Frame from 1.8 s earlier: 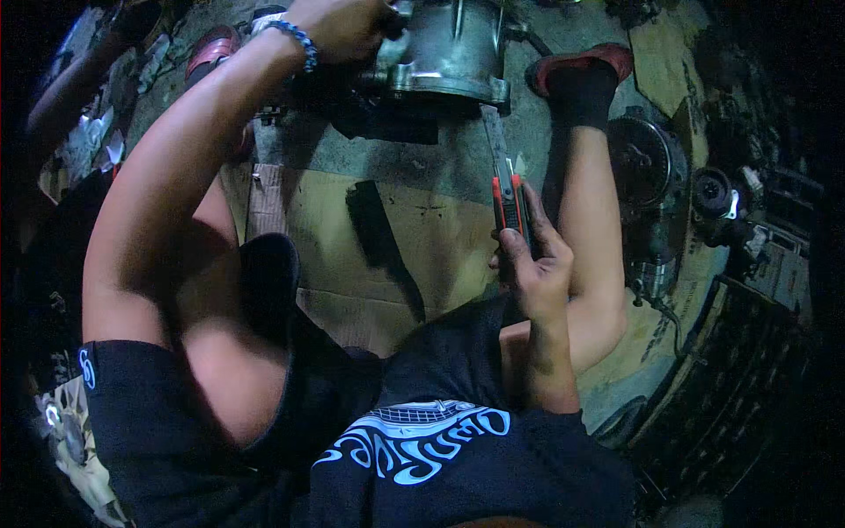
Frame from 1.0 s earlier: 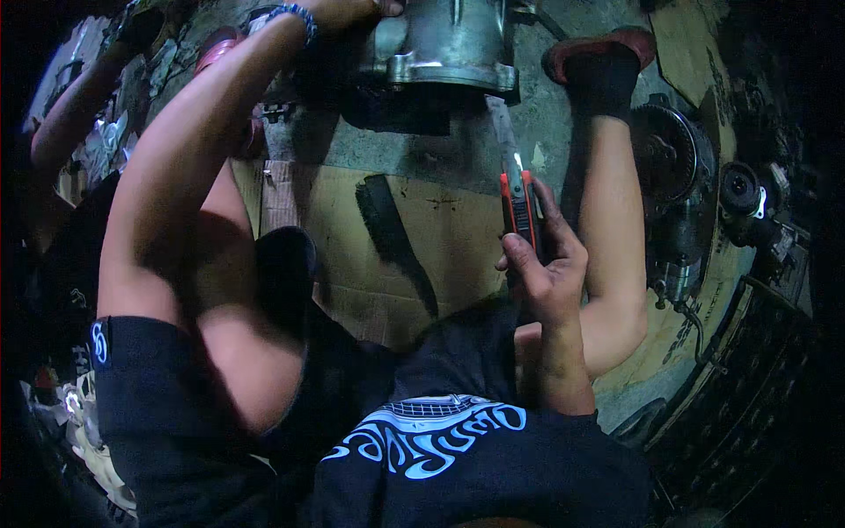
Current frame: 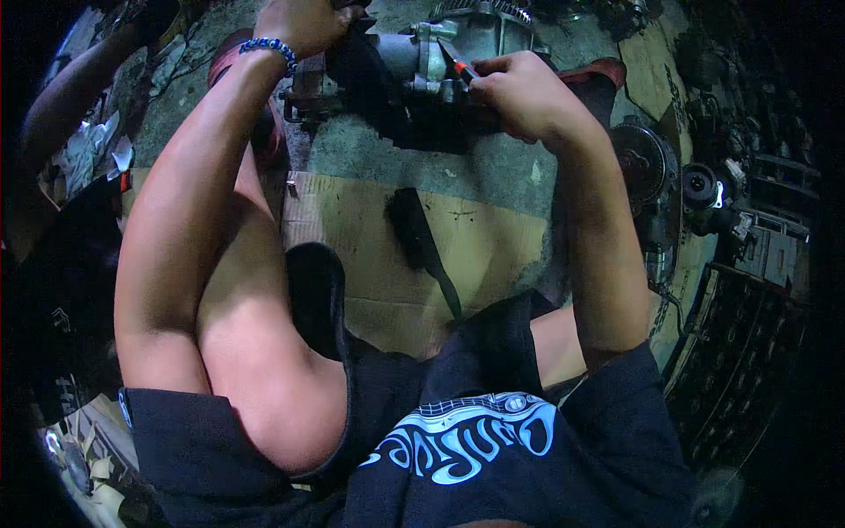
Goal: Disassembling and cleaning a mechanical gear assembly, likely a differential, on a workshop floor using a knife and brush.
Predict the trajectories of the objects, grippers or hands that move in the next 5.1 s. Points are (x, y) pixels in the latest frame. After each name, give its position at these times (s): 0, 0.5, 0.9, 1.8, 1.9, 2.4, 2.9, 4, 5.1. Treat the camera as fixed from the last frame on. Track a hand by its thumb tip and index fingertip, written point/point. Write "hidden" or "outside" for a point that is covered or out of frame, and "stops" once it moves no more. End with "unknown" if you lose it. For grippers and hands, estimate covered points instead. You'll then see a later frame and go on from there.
orange and black utility knife: (466, 74) (468, 80) (472, 79) (486, 82) (483, 81) (465, 80) (478, 84) (482, 80) (512, 65)
left hand: (343, 10)/(327, 3) (343, 14)/(332, 6) (352, 14)/(328, 5) (358, 17)/(342, 4) (364, 12)/(347, 1) (356, 14)/(341, 2) (358, 14)/(342, 4) (371, 14)/(359, 4) (369, 10)/(363, 4)
right hand: (475, 93)/(471, 98) (471, 102)/(463, 91) (481, 97)/(466, 91) (510, 134)/(509, 76) (507, 133)/(502, 73) (480, 127)/(486, 113) (498, 119)/(495, 103) (505, 109)/(482, 77) (523, 83)/(514, 67)

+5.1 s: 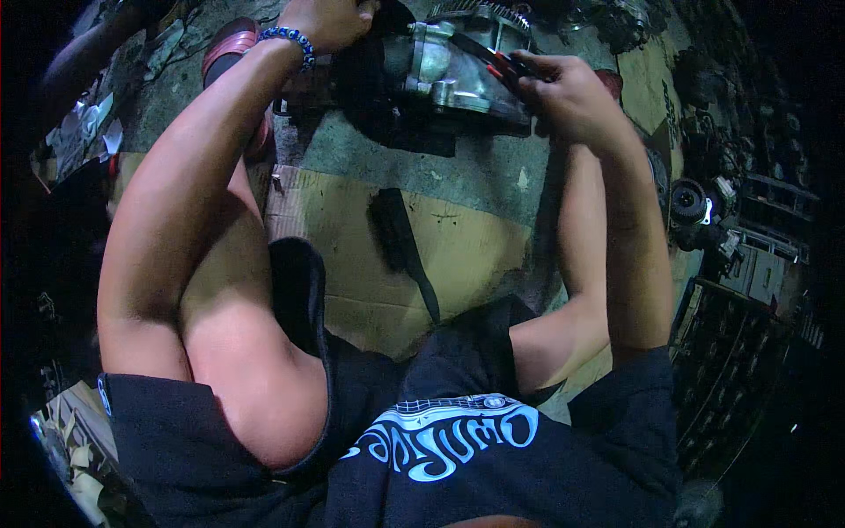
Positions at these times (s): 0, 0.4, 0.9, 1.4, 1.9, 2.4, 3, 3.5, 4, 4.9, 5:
orange and black utility knife: (507, 70) (514, 66) (518, 63) (518, 51) (518, 72) (512, 68) (482, 84) (466, 98) (463, 104) (468, 77) (466, 81)
right hand: (517, 88)/(509, 72) (541, 77)/(510, 52) (543, 71)/(514, 48) (530, 62)/(513, 53) (535, 77)/(510, 59) (529, 82)/(515, 62) (494, 96)/(489, 79) (471, 113)/(474, 89) (465, 117)/(476, 93) (497, 125)/(477, 80) (492, 126)/(471, 84)

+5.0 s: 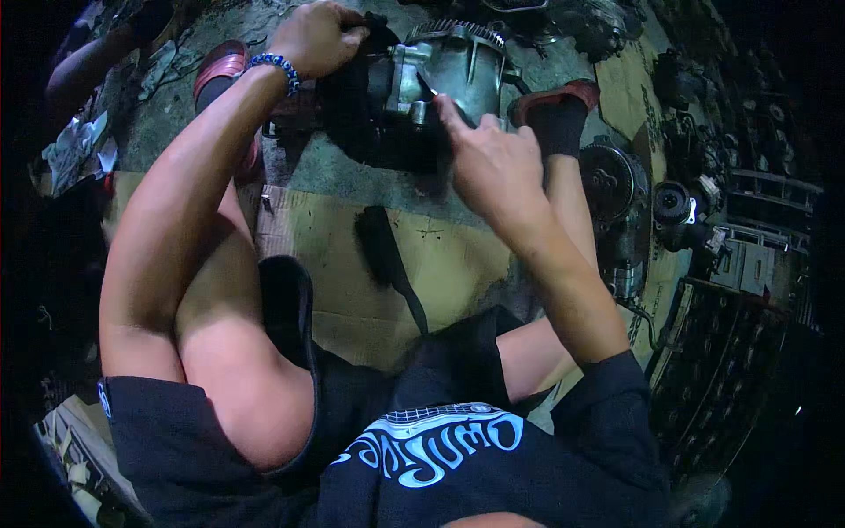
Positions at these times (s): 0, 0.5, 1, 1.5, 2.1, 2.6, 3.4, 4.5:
orange and black utility knife: (444, 102) (445, 110) (462, 100) (459, 107) (520, 221) (531, 233) (512, 225) (451, 237)
black cleaning rag: (353, 79) (357, 90) (360, 87) (355, 89) (414, 71) (390, 63) (455, 107) (352, 62)
left hand: (359, 28)/(354, 17) (379, 44)/(374, 30) (379, 43)/(378, 30) (375, 43)/(377, 32) (406, 70)/(419, 60) (371, 65)/(393, 56) (443, 104)/(448, 99) (334, 15)/(334, 12)
right hand: (469, 144)/(449, 104) (458, 143)/(436, 105) (475, 147)/(450, 100) (488, 136)/(449, 94) (516, 254)/(529, 209) (526, 270)/(543, 226) (512, 265)/(521, 217) (454, 263)/(458, 221)

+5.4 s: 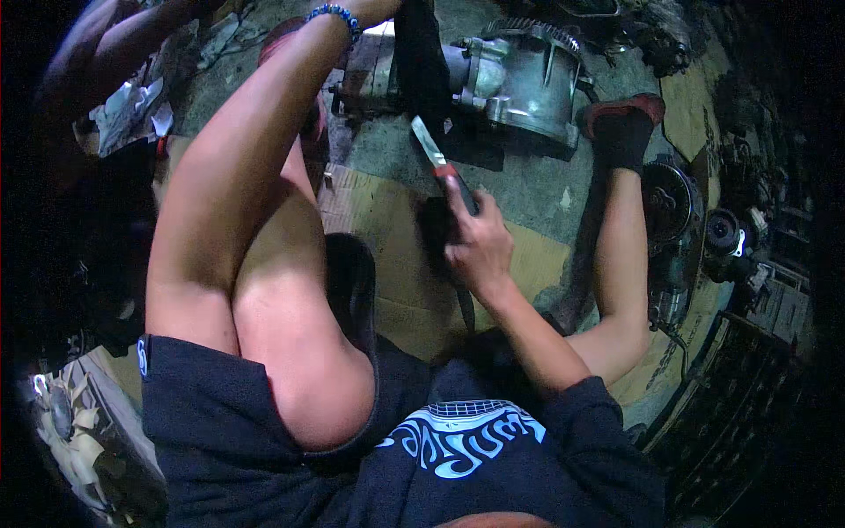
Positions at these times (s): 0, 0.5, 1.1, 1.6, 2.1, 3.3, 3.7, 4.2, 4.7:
orange and black utility knife: (450, 178) (443, 96) (492, 68) (584, 129) (559, 107) (561, 83) (565, 84) (572, 89) (571, 90)
black cleaning rag: (420, 55) (415, 44) (414, 63) (405, 69) (402, 77) stops
left hand: outside outside outside outside (392, 7)/(388, 8) (389, 34)/(392, 27) (383, 43)/(390, 31) (394, 38)/(396, 28) (397, 34)/(399, 25)
right hand: (459, 231)/(455, 175) (476, 95)/(477, 87) (530, 54)/(529, 53) (611, 164)/(609, 129) (619, 148)/(591, 103) (606, 72)/(602, 62) (609, 74)/(606, 67) (615, 86)/(614, 74) (615, 85)/(615, 73)

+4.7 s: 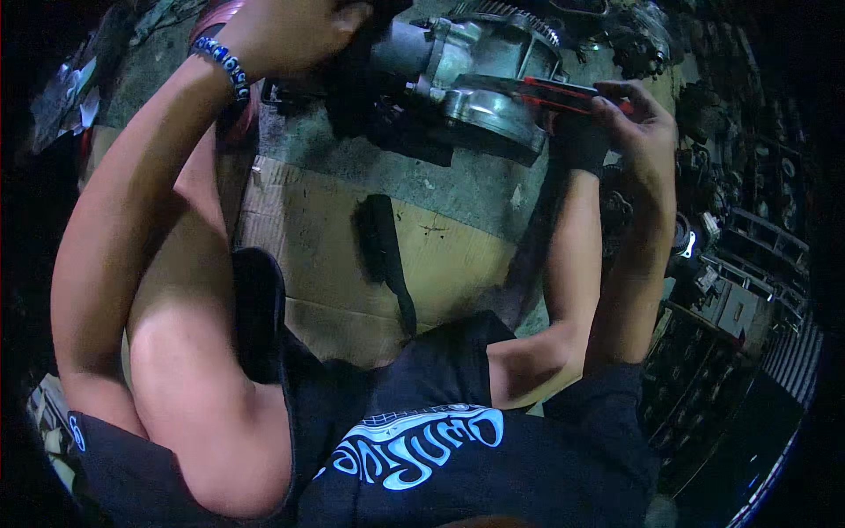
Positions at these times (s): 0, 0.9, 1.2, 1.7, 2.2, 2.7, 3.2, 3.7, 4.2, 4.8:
orange and black utility knife: (544, 94) (527, 90) (530, 93) (542, 83) (542, 90) (535, 94) (523, 95) (542, 87) (539, 92) (553, 101)
left hand: (355, 11)/(359, 1) (358, 11)/outside (355, 13)/(358, 3) (368, 19)/(368, 6) (366, 25)/(371, 16) (365, 24)/(367, 13) (365, 27)/(361, 20) (367, 20)/(367, 13) (354, 16)/(361, 4) (359, 8)/outside
right hand: (595, 96)/(597, 83) (574, 93)/(572, 82) (576, 95)/(575, 84) (583, 77)/(580, 66) (583, 87)/(583, 74) (578, 95)/(580, 81) (573, 102)/(572, 91) (589, 84)/(588, 77) (589, 89)/(585, 78) (596, 105)/(596, 95)

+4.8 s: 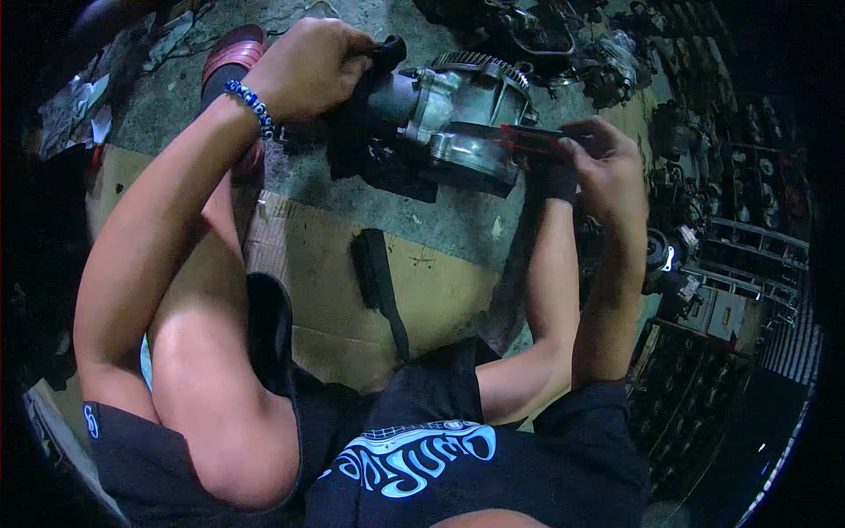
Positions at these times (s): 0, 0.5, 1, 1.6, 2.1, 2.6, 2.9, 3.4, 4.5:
orange and black utility knife: (524, 139) (514, 142) (516, 149) (515, 146) (518, 147) (522, 151) (521, 155) (520, 149) (553, 149)
black cleaning rag: (353, 100) (351, 98) (356, 100) (350, 101) (351, 103) (350, 102) (352, 103) (352, 103) (391, 122)
left hand: (361, 60)/(368, 44) (358, 56)/(370, 40) (363, 59)/(370, 43) (356, 62)/(363, 47) (360, 63)/(365, 46) (358, 62)/(362, 45) (360, 60)/(366, 43) (357, 61)/(363, 44) (394, 84)/(400, 69)
right hand: (561, 139)/(562, 130) (552, 143)/(554, 135) (556, 154)/(556, 147) (555, 147)/(557, 141) (557, 151)/(560, 143) (558, 162)/(560, 151) (559, 167)/(561, 154) (554, 164)/(558, 151) (590, 168)/(592, 155)

